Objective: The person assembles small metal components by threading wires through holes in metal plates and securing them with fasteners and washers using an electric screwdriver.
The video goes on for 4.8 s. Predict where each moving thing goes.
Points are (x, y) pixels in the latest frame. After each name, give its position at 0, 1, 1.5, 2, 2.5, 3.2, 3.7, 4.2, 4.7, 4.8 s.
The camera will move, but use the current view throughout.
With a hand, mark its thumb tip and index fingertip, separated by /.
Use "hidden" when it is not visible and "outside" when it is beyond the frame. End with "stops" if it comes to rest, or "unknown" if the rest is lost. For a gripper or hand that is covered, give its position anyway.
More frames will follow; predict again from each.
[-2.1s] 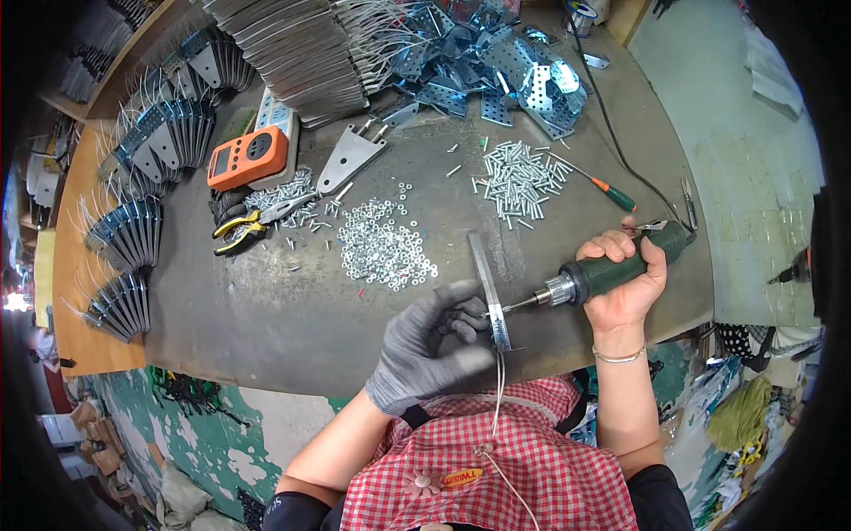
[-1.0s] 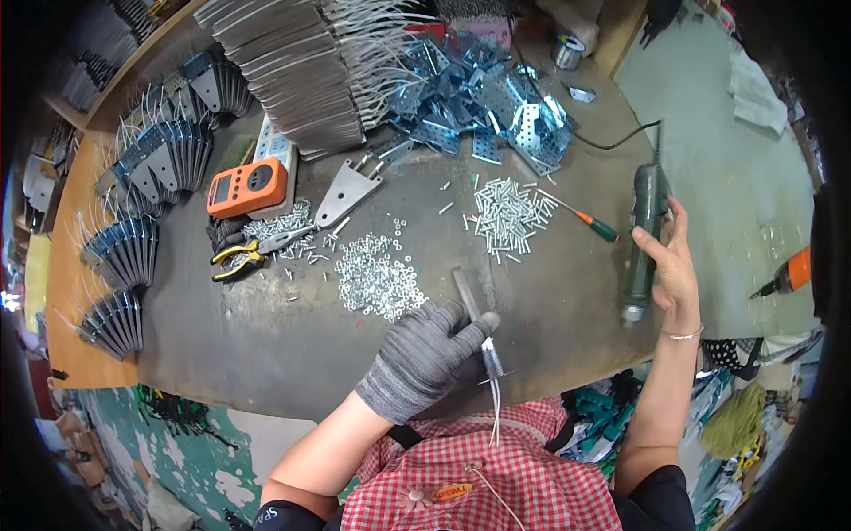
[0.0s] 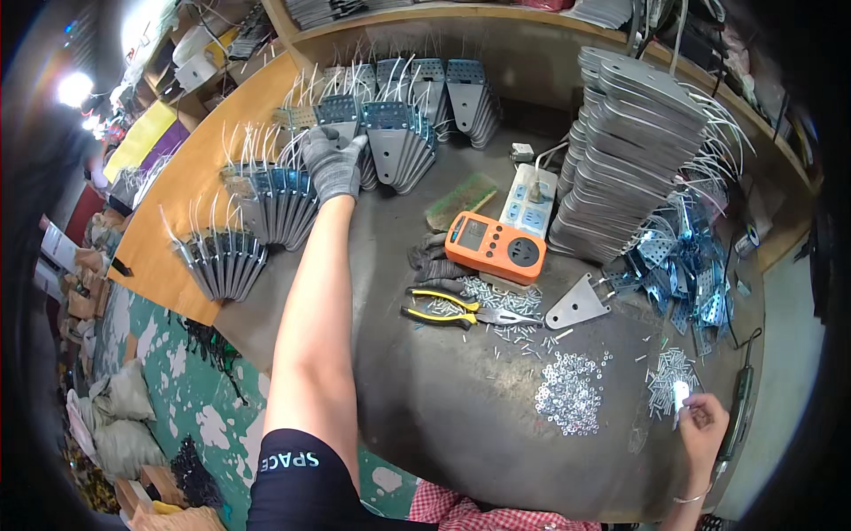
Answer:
tapered metal plate with wires: (577, 304) (587, 302) (570, 487) (547, 475) (551, 469) (564, 474) (559, 474) (585, 487) (639, 449) (640, 449)
blue perforated bracket: (681, 397) (632, 445) (646, 451) (571, 436) (576, 430) (593, 436) (587, 432) (615, 449) (657, 424) (659, 424)
left hand: (364, 141)/(334, 136) (590, 317)/(580, 291) (583, 486)/(585, 462) (557, 450)/(550, 445) (550, 442)/(550, 443) (560, 450)/(562, 440) (553, 443)/(558, 443) (592, 459)/(590, 459) (624, 313)/(638, 298) (634, 341)/(649, 321)
right hand: (684, 416)/(689, 407) (650, 450)/(655, 444) (672, 445)/(673, 425) (644, 407)/(643, 394) (640, 372)/(642, 364) (612, 462)/(617, 452) (615, 467)/(623, 456) (607, 473)/(621, 464) (629, 469)/(659, 436) (629, 467)/(659, 437)

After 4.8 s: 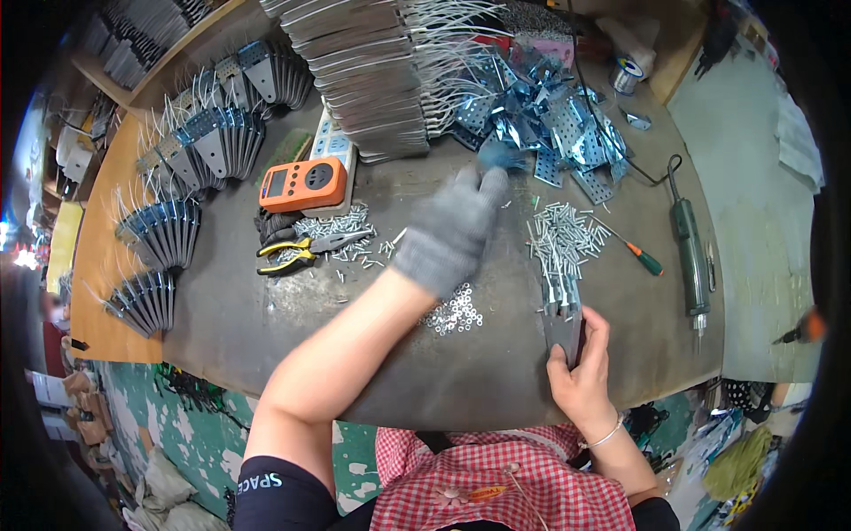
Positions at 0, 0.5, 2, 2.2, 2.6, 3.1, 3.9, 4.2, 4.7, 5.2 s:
green electric screwdriver: (690, 256) (690, 256) (690, 256) (690, 256) (690, 256) (694, 250) (631, 312) (630, 312) (628, 314) (619, 319)
tapered metal plate with wires: (562, 329) (530, 366) (537, 358) (535, 356) (523, 371) (529, 374) (525, 372) (526, 373) (527, 377) (506, 377)
blue perforated bracket: (572, 295) (530, 326) (551, 318) (546, 322) (525, 328) (527, 326) (522, 325) (523, 325) (523, 328) (521, 361)
blue perforated bracket: hidden (504, 350) (527, 321) (524, 323) (511, 325) (507, 326) (503, 324) (503, 324) (504, 326) (489, 332)
left hand: (478, 213)/(483, 185) (475, 349)/(468, 334) (466, 323)/(465, 313) (472, 315)/(472, 304) (508, 369)/(524, 352) (516, 368)/(525, 355) (505, 363)/(524, 346) (505, 363)/(527, 346) (509, 382)/(536, 358) (495, 341)/(459, 297)
right hand: (558, 353)/(578, 308) (531, 381)/(541, 340) (538, 371)/(555, 332) (533, 374)/(549, 335) (511, 391)/(535, 344) (697, 272)/(713, 249) (662, 291)/(653, 266) (660, 291)/(651, 267) (660, 292)/(651, 270) (653, 297)/(639, 267)

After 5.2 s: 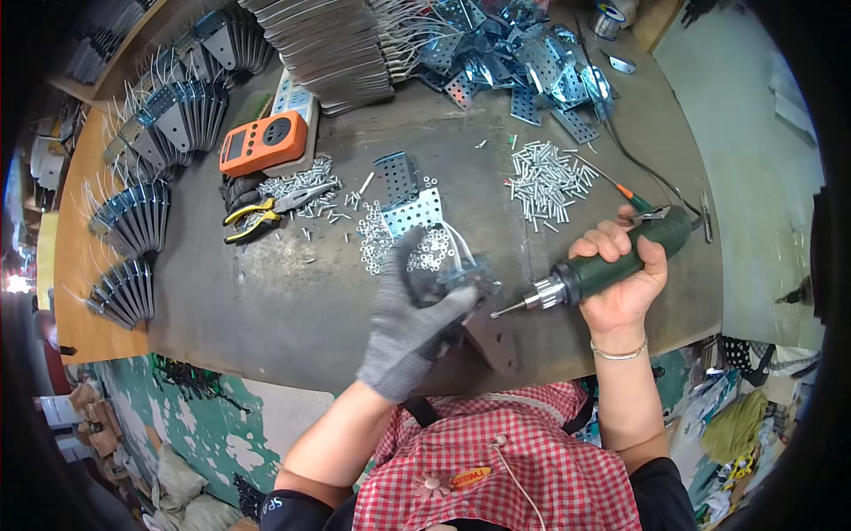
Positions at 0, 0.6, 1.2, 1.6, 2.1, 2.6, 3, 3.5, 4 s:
green electric screwdriver: (614, 264) (615, 265) (617, 289) (624, 307) (623, 305) (659, 250) (657, 169) (682, 194) (682, 194)
tapered metal plate with wires: (489, 335) (492, 313) (492, 313) (499, 314) (497, 319) (494, 312) (523, 352) (138, 166) (159, 131)
blue perforated bracket: (504, 314) (502, 361) (502, 361) (509, 360) (515, 365) hidden hidden hidden hidden
blue perforated bracket: (465, 283) (487, 361) (487, 361) (497, 360) (506, 365) hidden hidden hidden hidden
blue perforated bracket: hidden hidden hidden hidden hidden hidden hidden (570, 138) (547, 269)
left hand: (474, 293)/(432, 248) (460, 326)/(465, 309) (450, 339)/(444, 327) (480, 348)/(470, 335) (475, 374)/(500, 357) (475, 350)/(502, 327) (525, 360)/(537, 336) (186, 166)/(161, 176) (192, 129)/(168, 145)
right hand: (650, 242)/(632, 208) (650, 243)/(635, 210) (660, 267)/(647, 237) (665, 289)/(654, 261) (663, 284)/(654, 256) (679, 224)/(654, 203) (641, 165)/(656, 153) (589, 136)/(595, 145) (558, 261)/(566, 253)

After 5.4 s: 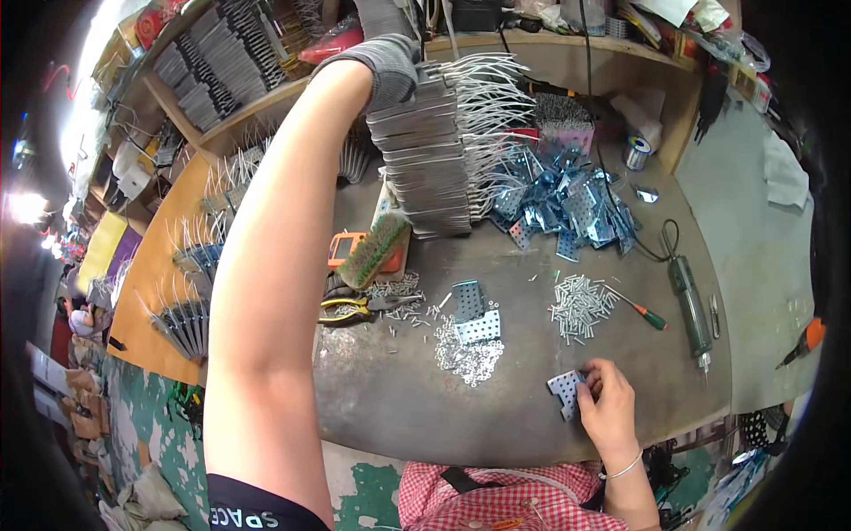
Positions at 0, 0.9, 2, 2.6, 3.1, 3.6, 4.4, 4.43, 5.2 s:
tapered metal plate with wires: (386, 20) (497, 428) (490, 420) (502, 415) (512, 421) (571, 372) (547, 417) stops
blue perforated bracket: (477, 328) (477, 328) (477, 328) (477, 328) (477, 328) (477, 328) (524, 394) (528, 393) (536, 387)
blue perforated bracket: (566, 392) (552, 403) (498, 383) (508, 370) (522, 376) (568, 347) (542, 378) (541, 379) hidden
small silver screw: hidden hidden hidden (536, 381) (510, 392) hidden hidden hidden hidden
left hand: (403, 108)/(419, 62) (510, 427)/(496, 416) (459, 388)/(492, 392) (472, 385)/(496, 389) (491, 392)/(505, 395) (546, 387)/(549, 356) (505, 395)/(502, 381) (510, 392)/(508, 378) (514, 387)/(525, 360)
right hand: (582, 390)/(589, 372) (570, 402)/(577, 393) (578, 357)/(565, 348) (541, 385)/(546, 377) (522, 399)/(525, 386) (567, 396)/(576, 356) (546, 424)/(557, 389) (542, 427)/(553, 391) (549, 428)/(550, 389)

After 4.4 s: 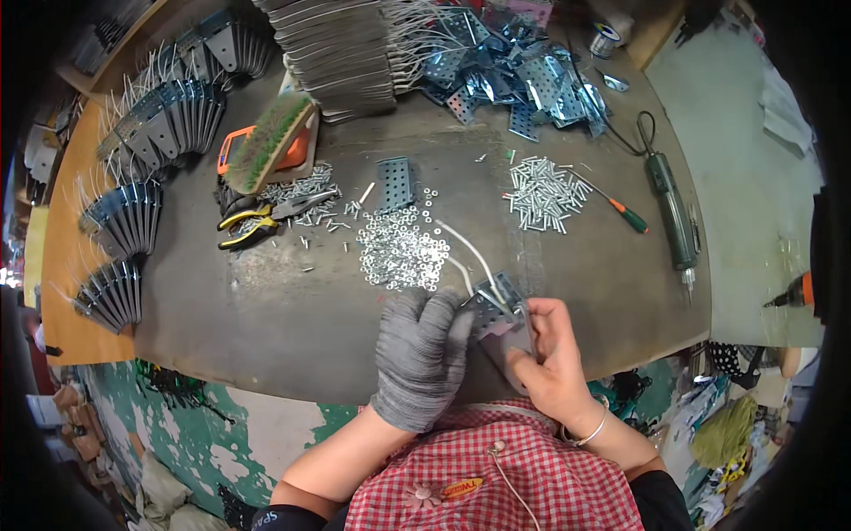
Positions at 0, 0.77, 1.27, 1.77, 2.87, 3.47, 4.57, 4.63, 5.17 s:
green electric screwdriver: (673, 212) (673, 212) (673, 212) (673, 212) (634, 266) (629, 271) (615, 274) (608, 275) (606, 277)
tapered metal plate with wires: (511, 345) (514, 353) (550, 320) (526, 315) (518, 340) (518, 341) (485, 359) (504, 342) (502, 321)
blue perforated bracket: (489, 315) (499, 306) (542, 270) (514, 281) (497, 285) (499, 285) (471, 386) (493, 374) (496, 365)
blue perforated bracket: (503, 293) hidden hidden (533, 274) (513, 285) (515, 285) (493, 390) (506, 376) (509, 364)
left hand: (465, 313)/(460, 296) (469, 307)/(481, 270) (435, 272)/(435, 253) (483, 294)/(477, 286) (496, 334)/(518, 308) (502, 333)/(518, 311) (482, 418)/(480, 363) (492, 413)/(487, 377) (424, 313)/(429, 304)
right hand: (510, 355)/(520, 309) (521, 360)/(516, 307) (560, 323)/(564, 274) (525, 340)/(541, 294) (658, 239)/(646, 217) (655, 248)/(647, 228) (648, 249)/(635, 221) (644, 249)/(631, 222) (642, 256)/(630, 228)

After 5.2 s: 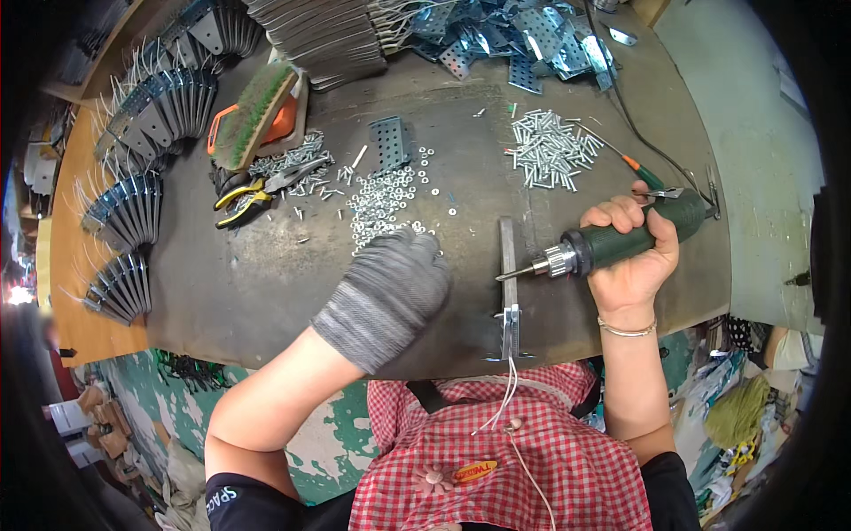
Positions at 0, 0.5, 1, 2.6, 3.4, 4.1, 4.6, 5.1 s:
green electric screwdriver: (621, 239) (640, 281) (639, 279) (702, 175) stops
tapered metal plate with wires: (509, 285) (511, 282) (512, 280) (283, 291) (280, 305) stops
tapered metal plate with wires: hidden hidden hidden hidden (359, 3) (440, 318) (444, 312) (457, 294)
blue perforated bracket: (504, 333) (505, 334) (516, 336) (283, 266) stops
blue perforated bracket: hidden hidden hidden (595, 56) (534, 245) (450, 266) (449, 253) (459, 235)
left hand: (426, 278)/(431, 268) (493, 323)/(487, 307) (515, 375)/(521, 290) (322, 286)/(282, 274) (383, 64)/outside (385, 279)/(445, 277) (391, 272)/(446, 271) (415, 262)/(446, 261)
right hand: (660, 217)/(645, 186) (675, 261)/(667, 234) (676, 257)/(668, 231) (612, 76)/(620, 84) (565, 239)/(562, 229) (553, 200)/(556, 194) (537, 211)/(529, 202) (527, 252)/(527, 238)

